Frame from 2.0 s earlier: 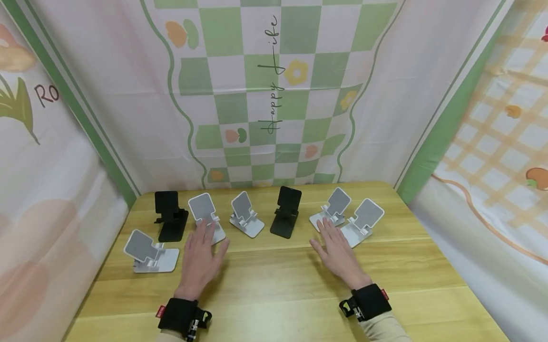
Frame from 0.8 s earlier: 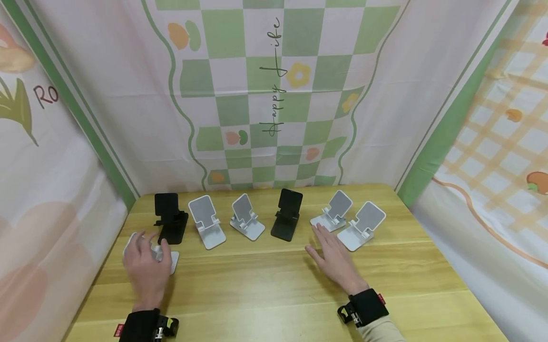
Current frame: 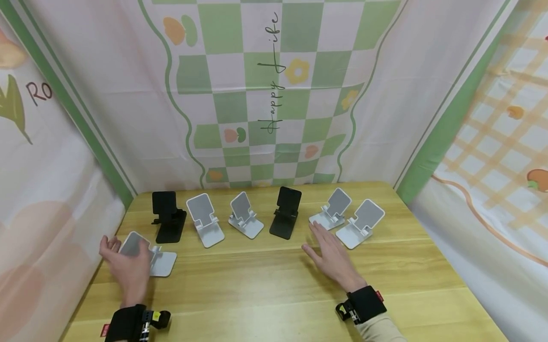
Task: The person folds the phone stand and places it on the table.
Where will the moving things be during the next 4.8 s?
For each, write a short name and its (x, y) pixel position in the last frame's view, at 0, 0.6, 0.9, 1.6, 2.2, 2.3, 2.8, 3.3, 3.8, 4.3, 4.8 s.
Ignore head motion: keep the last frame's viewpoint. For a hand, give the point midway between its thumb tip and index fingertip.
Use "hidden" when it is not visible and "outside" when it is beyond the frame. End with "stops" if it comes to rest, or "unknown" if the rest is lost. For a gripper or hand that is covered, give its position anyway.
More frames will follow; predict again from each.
white folding phone stand: (152, 256) (150, 256) (149, 255) (168, 233) (214, 232) (223, 235) (249, 244) (261, 248) stops
left hand: (129, 239) (139, 249) (139, 249) (165, 225) (216, 220) (225, 222) (255, 228) (270, 230) stops
right hand: (317, 236) (315, 236) (314, 236) (307, 235) (295, 230) (292, 229) (273, 240) (271, 248) stops

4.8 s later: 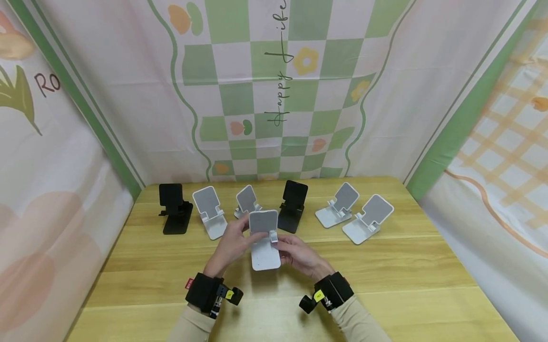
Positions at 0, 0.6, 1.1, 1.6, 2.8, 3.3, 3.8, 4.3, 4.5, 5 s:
left hand: (274, 227) (273, 226) (272, 226) (272, 224) (276, 221) (277, 227) (280, 233) (284, 240) (285, 244) (287, 250)
right hand: (277, 243) (276, 245) (275, 245) (276, 245) (277, 242) (279, 240) (280, 238) (284, 236) stops

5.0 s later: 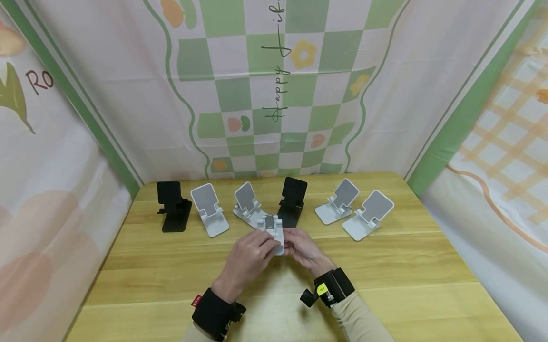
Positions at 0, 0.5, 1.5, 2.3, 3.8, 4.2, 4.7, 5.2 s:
white folding phone stand: (272, 234) (271, 234) (272, 236) (270, 236) (259, 246) (235, 259) (223, 269) (223, 270)
left hand: (286, 248) (286, 251) (269, 230) (268, 231) (258, 242) (235, 256) (222, 264) (222, 267)

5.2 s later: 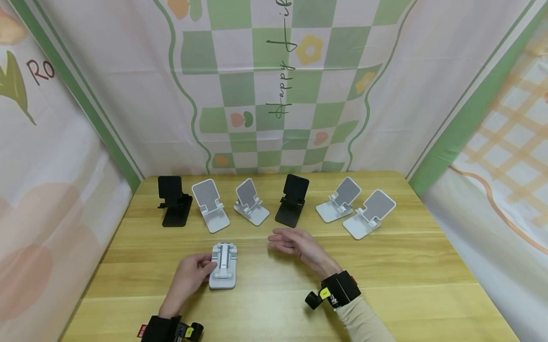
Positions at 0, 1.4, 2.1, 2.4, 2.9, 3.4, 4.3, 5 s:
black folding phone stand: (174, 201) (174, 201) (174, 201) (175, 200) (174, 202) (172, 198) (194, 191) (248, 212)
left hand: (222, 263) (181, 202) (161, 179) (170, 180) (169, 181) (168, 176) (189, 166) (247, 185)
right hand: (286, 232) (287, 234) (290, 238) (289, 239) (290, 238) (288, 238) (283, 236) (275, 232)

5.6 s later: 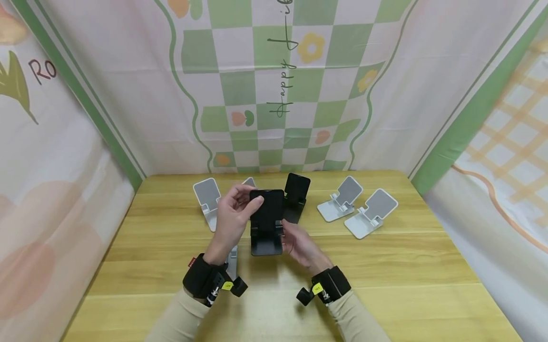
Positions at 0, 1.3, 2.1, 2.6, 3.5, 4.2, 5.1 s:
left hand: (267, 195) (281, 210) (280, 213) (281, 213) (280, 207) stops

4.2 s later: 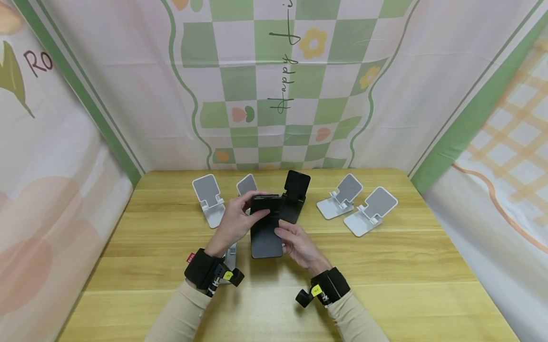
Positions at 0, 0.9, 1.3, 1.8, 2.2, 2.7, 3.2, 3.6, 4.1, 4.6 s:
left hand: (279, 204) (279, 202) (282, 201) (282, 202) (280, 205) (282, 216) (285, 228) (286, 233) (287, 235) (272, 212)
right hand: (279, 228) (279, 228) (281, 226) (280, 227) (283, 224) (288, 223) stops

